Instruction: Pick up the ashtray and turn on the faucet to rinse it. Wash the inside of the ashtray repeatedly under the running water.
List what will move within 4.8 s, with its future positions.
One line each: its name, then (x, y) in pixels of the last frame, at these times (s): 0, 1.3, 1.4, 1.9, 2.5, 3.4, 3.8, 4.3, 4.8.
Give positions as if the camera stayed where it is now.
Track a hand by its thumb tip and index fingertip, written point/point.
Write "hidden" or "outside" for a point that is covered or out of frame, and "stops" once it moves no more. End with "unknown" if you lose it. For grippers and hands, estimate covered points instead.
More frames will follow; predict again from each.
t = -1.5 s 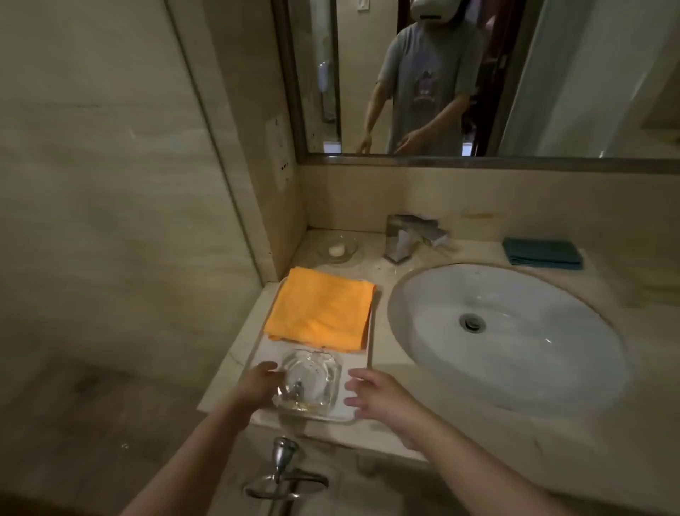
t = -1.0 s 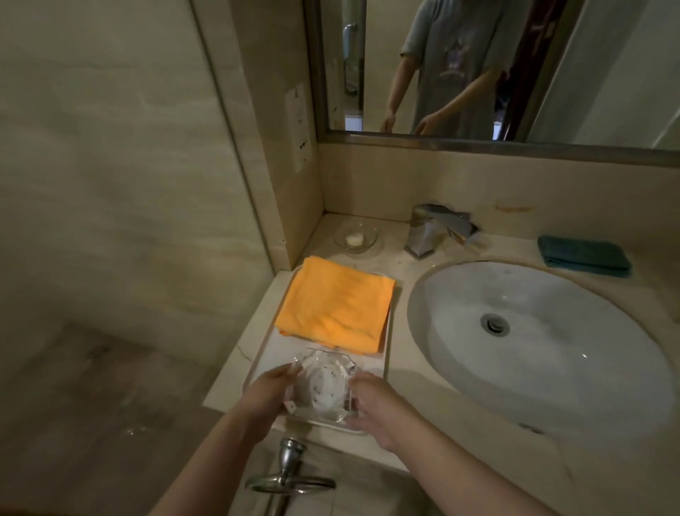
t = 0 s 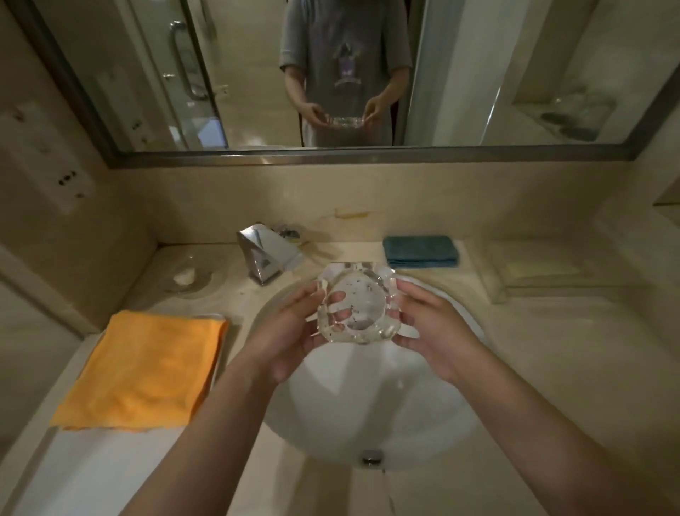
clear glass ashtray: (357, 302) (311, 304) (314, 305) (314, 303) (312, 302) (313, 316) (310, 318) (310, 319) (314, 322)
left hand: (323, 291)/(337, 283) (292, 292)/(301, 292) (293, 293)/(302, 291) (296, 284)/(308, 288) (294, 283)/(308, 284) (309, 304)/(305, 304) (302, 299)/(305, 303) (297, 288)/(310, 293) (294, 290)/(308, 296)
right hand: (392, 296)/(382, 280) (290, 232)/(288, 228) (289, 233)/(288, 229) (291, 230)/(289, 228) (293, 227)/(289, 227) (315, 297)/(317, 301) (305, 307)/(315, 298) (305, 308)/(304, 278) (301, 299)/(303, 293)

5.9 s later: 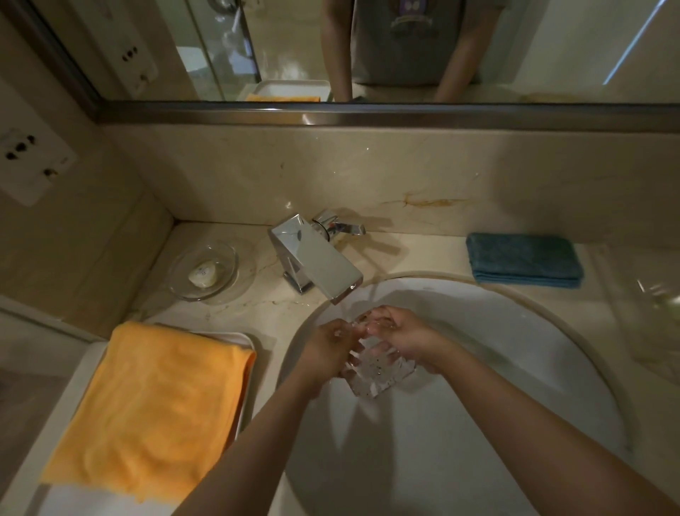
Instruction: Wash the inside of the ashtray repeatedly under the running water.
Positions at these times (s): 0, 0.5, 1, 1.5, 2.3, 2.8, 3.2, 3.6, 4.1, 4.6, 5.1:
clear glass ashtray: (377, 360) (374, 355) (363, 354) (363, 352) (352, 353) (363, 345) (371, 337) (377, 326) (373, 340) (365, 330) (364, 326)
left hand: (365, 324)/(362, 336) (352, 313)/(361, 332) (356, 315)/(356, 327) (352, 327)/(366, 319) (346, 324)/(353, 318) (362, 354)/(370, 323) (361, 345)/(371, 309) (359, 313)/(369, 310) (372, 311)/(382, 313) (349, 296)/(366, 300) (347, 302)/(365, 303)
right hand: (363, 325)/(360, 319) (365, 321)/(359, 314) (358, 322)/(347, 317) (354, 304)/(353, 320) (347, 342)/(339, 311) (368, 321)/(363, 329) (377, 317)/(370, 328) (387, 315)/(381, 319) (360, 340)/(370, 329) (368, 329)/(375, 297) (362, 346)/(366, 305)

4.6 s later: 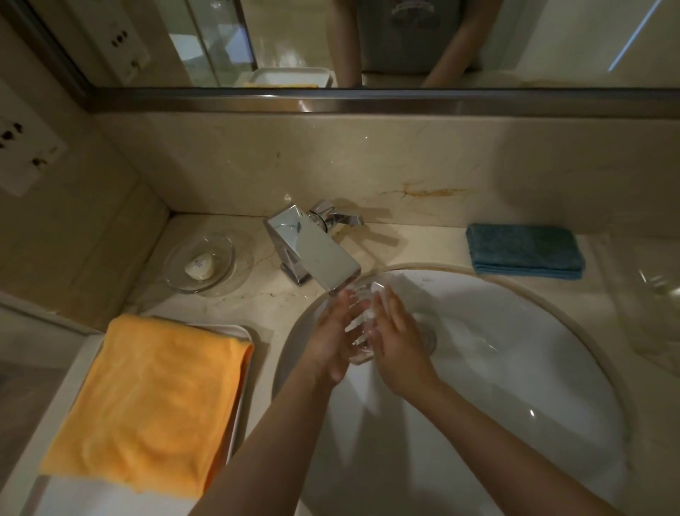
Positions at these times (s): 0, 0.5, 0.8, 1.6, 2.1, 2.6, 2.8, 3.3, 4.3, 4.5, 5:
clear glass ashtray: (363, 322) (362, 318) (359, 325) (353, 332) (367, 354) (369, 358) (373, 355) (368, 358) (368, 342) (365, 341) (354, 340)
left hand: (346, 287)/(364, 292) (345, 293)/(363, 295) (329, 305)/(352, 310) (345, 319)/(346, 307) (348, 337)/(341, 347) (367, 323)/(352, 337) (354, 313)/(360, 333) (348, 320)/(361, 335) (344, 301)/(370, 315) (340, 304)/(361, 316) (331, 309)/(347, 321)
right hand: (366, 321)/(374, 289) (359, 339)/(364, 297) (337, 352)/(329, 327) (358, 339)/(378, 312) (364, 337)/(353, 340) (355, 343)/(355, 343) (363, 336)/(360, 326) (357, 324)/(356, 321) (361, 311)/(366, 307) (374, 305)/(370, 301) (375, 329)/(368, 298)

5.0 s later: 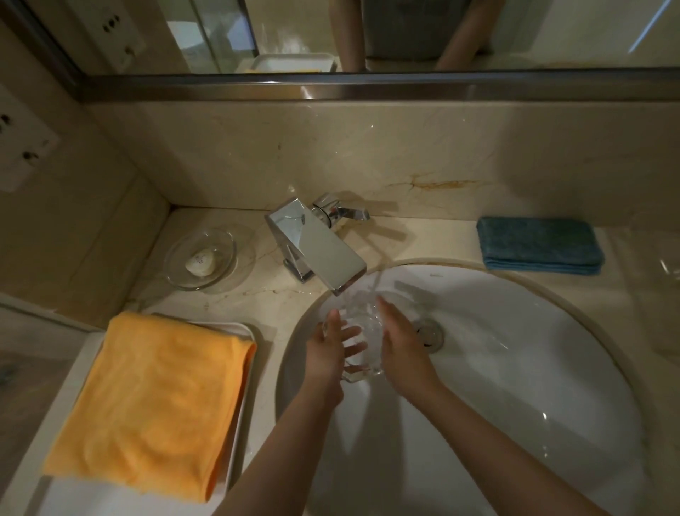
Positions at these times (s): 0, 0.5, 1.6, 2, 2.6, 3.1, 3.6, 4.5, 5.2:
clear glass ashtray: (359, 338) (362, 332) (365, 317) (364, 332) (366, 320) (360, 327) (352, 325) stops
left hand: (336, 307)/(352, 318) (336, 299)/(353, 310) (335, 291)/(354, 298) (354, 318)/(361, 311) (365, 314)/(367, 298) (352, 298)/(365, 298) (339, 294)/(347, 298) (332, 302)/(350, 299) (337, 299)/(349, 298)
right hand: (381, 326)/(374, 294) (364, 360)/(369, 312) (363, 317)/(372, 307) (371, 301)/(369, 308) (363, 319)/(360, 306) (372, 300)/(368, 292) (403, 299)/(381, 302) (340, 345)/(326, 324) (364, 347)/(354, 355)

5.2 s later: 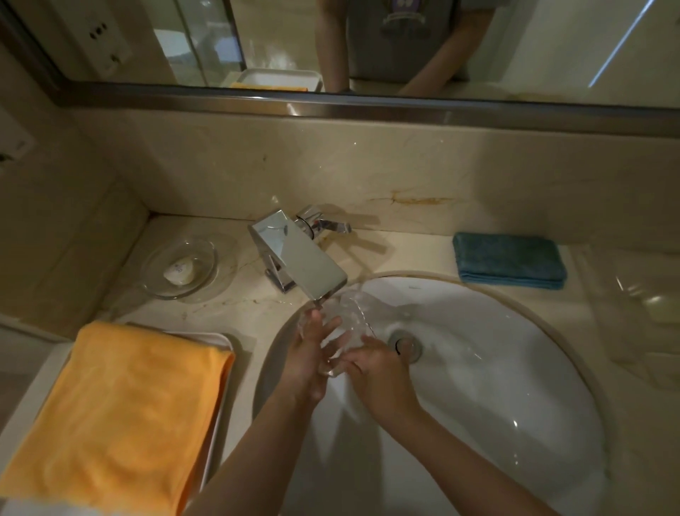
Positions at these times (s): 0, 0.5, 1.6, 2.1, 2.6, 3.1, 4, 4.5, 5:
clear glass ashtray: (336, 333) (351, 333) (354, 337) (354, 337) (351, 334) (345, 338) (338, 325) (349, 320) (356, 333)
left hand: (318, 310)/(330, 309) (353, 350)/(363, 312) (346, 326)/(346, 316) (347, 325)/(355, 310) (348, 314)/(357, 313) (341, 335)/(352, 331) (335, 313)/(353, 317) (367, 349)/(362, 306) (385, 362)/(360, 316)
right hand: (344, 357)/(334, 366) (363, 319)/(358, 319) (359, 325)/(354, 311) (350, 320)/(354, 316) (342, 320)/(345, 312) (324, 327)/(327, 301) (337, 335)/(326, 304) (373, 299)/(343, 305) (377, 307)/(352, 318)

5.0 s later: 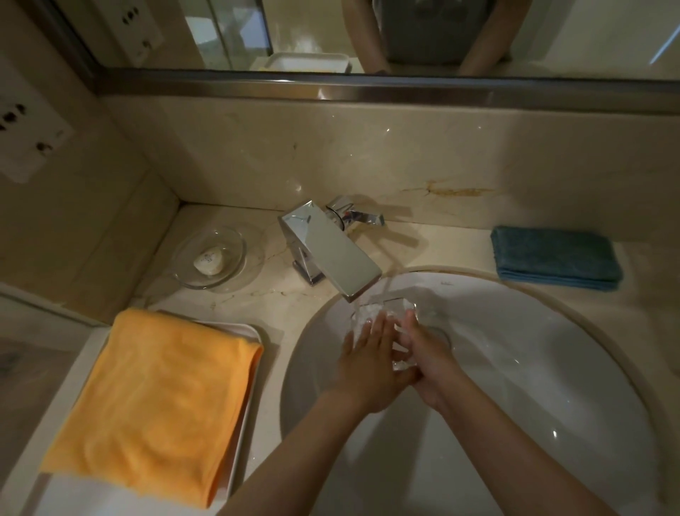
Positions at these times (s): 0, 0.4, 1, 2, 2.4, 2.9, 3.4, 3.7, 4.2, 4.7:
clear glass ashtray: (385, 330) (379, 334) (377, 359) (385, 353) (390, 343) (387, 340) (384, 337) (372, 331) stops
left hand: (416, 361)/(389, 312) (385, 354)/(391, 341) (369, 329)/(379, 336) (369, 321)/(374, 317) (380, 340)/(380, 313) (362, 348)/(382, 312) (390, 324)/(384, 295) (380, 315)/(380, 293) (367, 307)/(368, 296) (366, 312)/(354, 297)
right hand: (408, 303)/(381, 313) (377, 332)/(376, 325) (371, 327)/(372, 338) (382, 324)/(375, 320) (392, 316)/(390, 317) (391, 314)/(386, 312) (394, 316)/(400, 293) (373, 328)/(380, 289) (370, 329)/(363, 305) (360, 351)/(347, 323)

